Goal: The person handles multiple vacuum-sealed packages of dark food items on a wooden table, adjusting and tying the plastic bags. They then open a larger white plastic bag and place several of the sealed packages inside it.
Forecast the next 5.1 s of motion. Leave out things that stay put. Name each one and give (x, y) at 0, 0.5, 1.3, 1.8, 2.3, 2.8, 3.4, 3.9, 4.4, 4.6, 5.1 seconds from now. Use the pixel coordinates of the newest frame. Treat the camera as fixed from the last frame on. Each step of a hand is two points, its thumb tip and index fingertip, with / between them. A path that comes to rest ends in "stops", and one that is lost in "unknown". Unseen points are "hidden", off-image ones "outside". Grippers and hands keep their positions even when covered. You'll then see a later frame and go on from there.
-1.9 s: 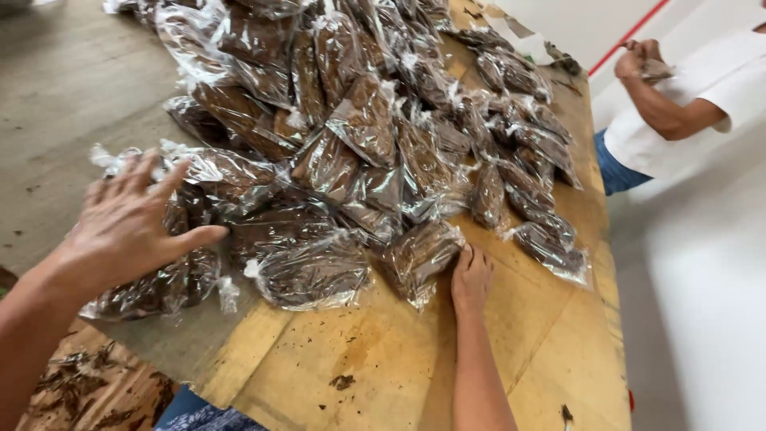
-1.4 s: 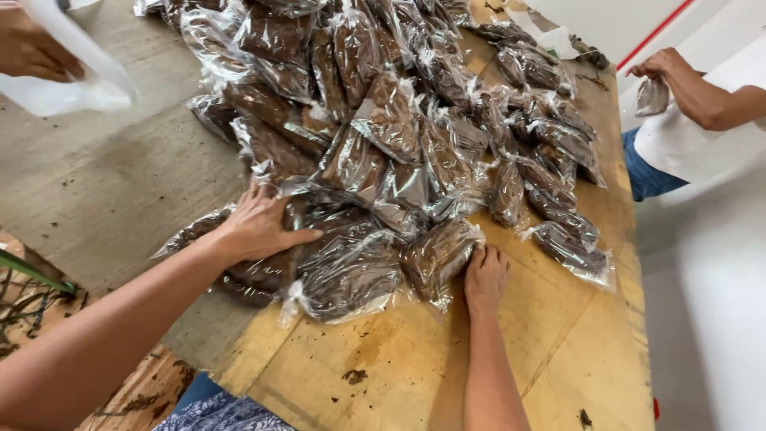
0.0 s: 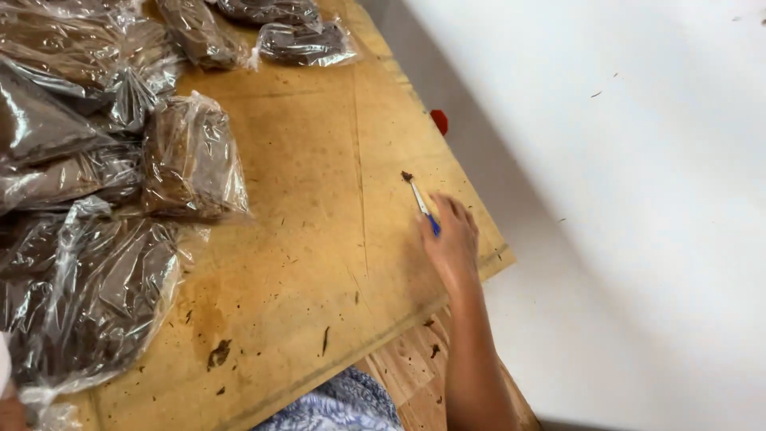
large white plastic bag: (4, 359) outside outside outside (93, 362) (100, 372) (119, 371) (159, 277) (160, 270) (162, 256) (115, 167)
blue-handled scissors: (429, 218) (401, 170) (387, 149) stops
left hand: (60, 344)/(66, 347) (101, 378)/(52, 352) (82, 359)/(101, 320) (193, 294)/(191, 292) (184, 110)/(161, 82) (177, 79)/(151, 81) (111, 49)/(152, 99) outside/(5, 46) (186, 113)/(173, 143) (137, 98)/(163, 127) outside
right hand: (416, 215)/(424, 191) (401, 192)/(403, 172) (282, 170)/(265, 170) (216, 90)/(216, 81) (213, 84)/(210, 96) (212, 72)/(230, 71) (167, 94)/(160, 102) (275, 81)/(267, 77) (261, 79)/(248, 76) (257, 77)/(241, 74) (353, 59)/(339, 53)

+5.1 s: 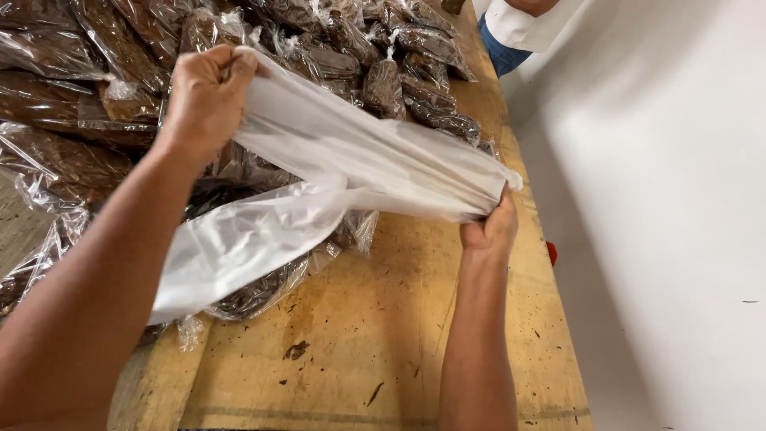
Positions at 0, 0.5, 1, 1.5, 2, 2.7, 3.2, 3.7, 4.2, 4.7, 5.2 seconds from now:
large white plastic bag: (335, 186) (350, 213) (352, 179) (365, 155) (370, 146) (371, 161) (365, 148) (370, 152) (375, 177) (340, 227) (355, 180)
left hand: (249, 59)/(265, 80) (350, 196)/(352, 161) (339, 117)/(343, 111) (272, 57)/(283, 72) (332, 125)/(335, 142) (313, 134)/(275, 122) (313, 90)/(302, 91) (306, 85)/(302, 78) (268, 139)/(261, 132) (287, 106)/(238, 61) (227, 120)/(251, 73)
right hand: (501, 178)/(491, 170) (510, 180)/(494, 168) (409, 171)/(398, 174) (448, 169)/(432, 162) (461, 166)/(459, 160) (479, 174)/(469, 174) (406, 159)/(398, 158) (426, 160)/(425, 159) (457, 196)/(456, 206) (445, 167)/(436, 170) (478, 202)/(479, 206)

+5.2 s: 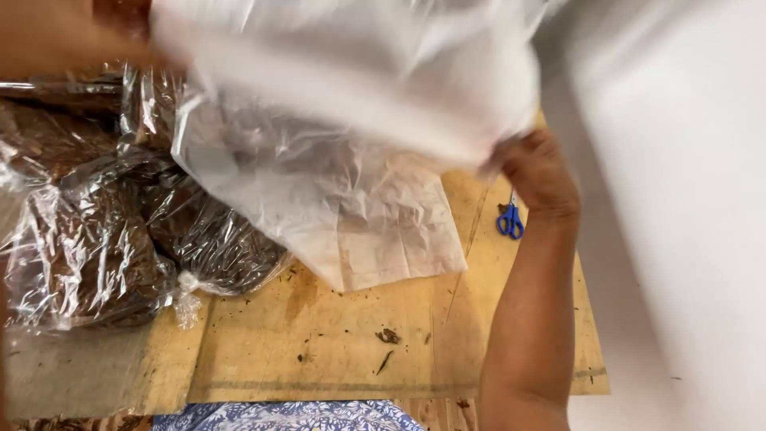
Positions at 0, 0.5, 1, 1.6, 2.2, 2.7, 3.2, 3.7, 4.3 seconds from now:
large white plastic bag: (347, 138) (321, 219) (290, 221) (288, 219) (300, 213) (309, 208) (336, 194) (342, 180) (337, 153)
blue-handled scissors: (511, 217) (511, 211) (510, 148) (508, 158) stops
left hand: (184, 71)/(210, 9) (233, 195)/(271, 147) (376, 369)/(346, 308) (354, 168)/(364, 169) (338, 156)/(337, 170) (364, 169)/(355, 173) (392, 141)/(369, 136) (311, 92)/(310, 93) (266, 54)/(271, 60)
right hand: (490, 158)/(492, 162) (502, 221)/(508, 197) (495, 132)/(495, 120) (371, 204)/(373, 153) (386, 135)/(386, 151) (403, 122)/(402, 135) (387, 130)/(377, 138) (438, 108)/(422, 107) (467, 116)/(439, 103)

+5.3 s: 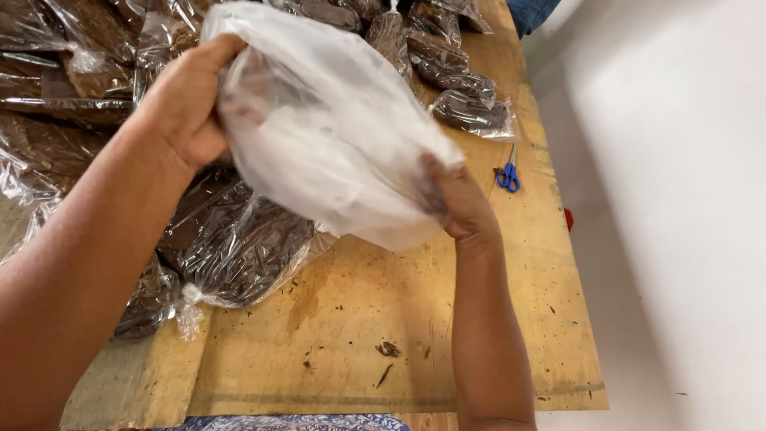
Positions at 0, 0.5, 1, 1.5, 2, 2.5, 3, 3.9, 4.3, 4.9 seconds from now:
large white plastic bag: (335, 132) (290, 115) (175, 29) (107, 38) (112, 52) (103, 25) (76, 3) outside outside outside
clear packet of brown leaves: hidden hidden (337, 175) (333, 178) (370, 199) (395, 186) (418, 202) (409, 209) stops
clear packet of brown leaves: (308, 65) (308, 65) (308, 65) (308, 65) (308, 65) (308, 65) (308, 65) (308, 65) (313, 49) (477, 216)
right hand: (435, 154)/(428, 151) (385, 160)/(392, 138) (344, 158)/(353, 128) (346, 158)/(350, 145) (424, 197)/(449, 194) (384, 191)/(402, 167) (415, 224)/(428, 198) (348, 99)/(349, 112) (336, 71)/(353, 73) (503, 168)/(508, 147)

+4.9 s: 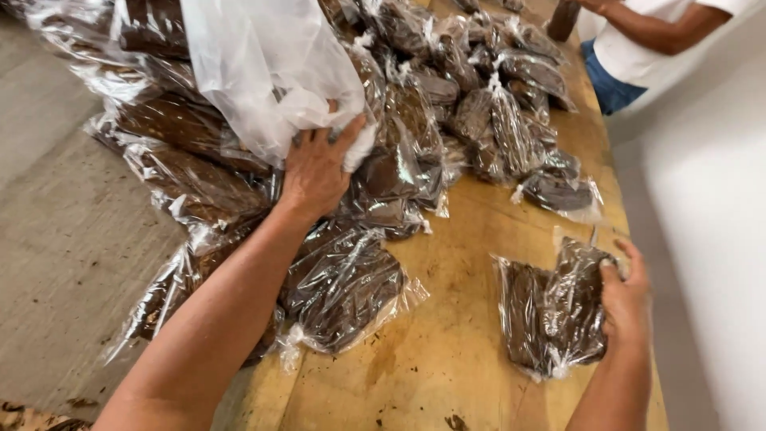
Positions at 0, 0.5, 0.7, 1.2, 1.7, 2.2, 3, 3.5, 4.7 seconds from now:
large white plastic bag: (273, 72) (304, 110) (309, 112) (294, 105) (275, 86) (285, 98) (299, 103) (298, 105) (276, 89)
clear packet of brown leaves: (577, 305) (555, 316) (565, 311) (627, 338) stops
clear packet of brown leaves: (414, 117) (414, 117) (414, 117) (414, 117) (413, 113) (514, 180) (517, 300) (543, 297) (543, 297)
clear packet of dark brown leaves: hidden (459, 173) (459, 173) (459, 173) (459, 173) (459, 173) (459, 173) (459, 173) (443, 175)
left hand: (342, 167)/(363, 113) (346, 164)/(369, 113) (351, 156)/(369, 115) (357, 153)/(367, 111) (358, 145)/(362, 114) (351, 161)/(364, 111) (355, 151)/(366, 112) stops
right hand: (606, 262)/(612, 241) (569, 281)/(558, 264) (553, 262)/(563, 244) (470, 234)/(472, 216) (412, 143)/(433, 142) (541, 152)/(544, 140) (468, 270)/(480, 243) (483, 253)/(492, 231) (442, 148)/(447, 143)

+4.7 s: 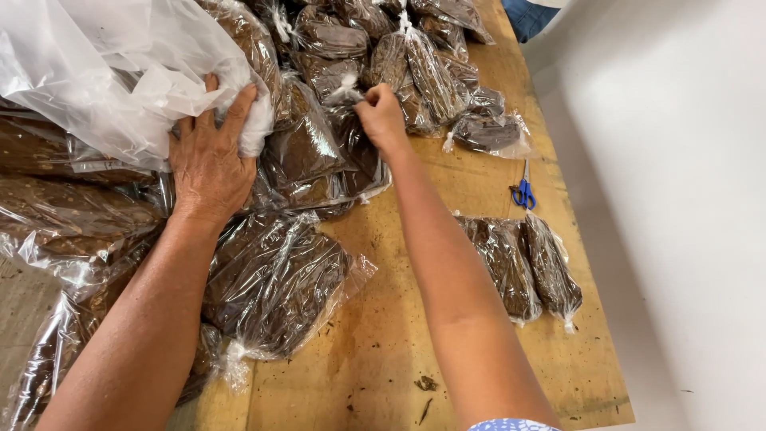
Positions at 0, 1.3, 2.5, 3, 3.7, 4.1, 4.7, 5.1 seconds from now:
large white plastic bag: (120, 74) (167, 90) (122, 65) (199, 92) (153, 89) (144, 91) (137, 97) (157, 104)
clear packet of dark brown leaves: (357, 144) (522, 255) stops
clear packet of dark brown leaves: (299, 146) (299, 146) (436, 121) (583, 255) (466, 276) (453, 279) (453, 279) hidden
clear packet of brown leaves: hidden hidden (316, 160) (316, 160) (316, 160) (316, 160) (369, 113) (434, 249)
right hand: (357, 109)/(362, 103) (486, 316)/(498, 287) (465, 137)/(486, 117) (605, 223)/(583, 199) (411, 263)/(410, 217) (387, 178)/(352, 151) (373, 147)/(370, 118) (439, 240)/(446, 191)

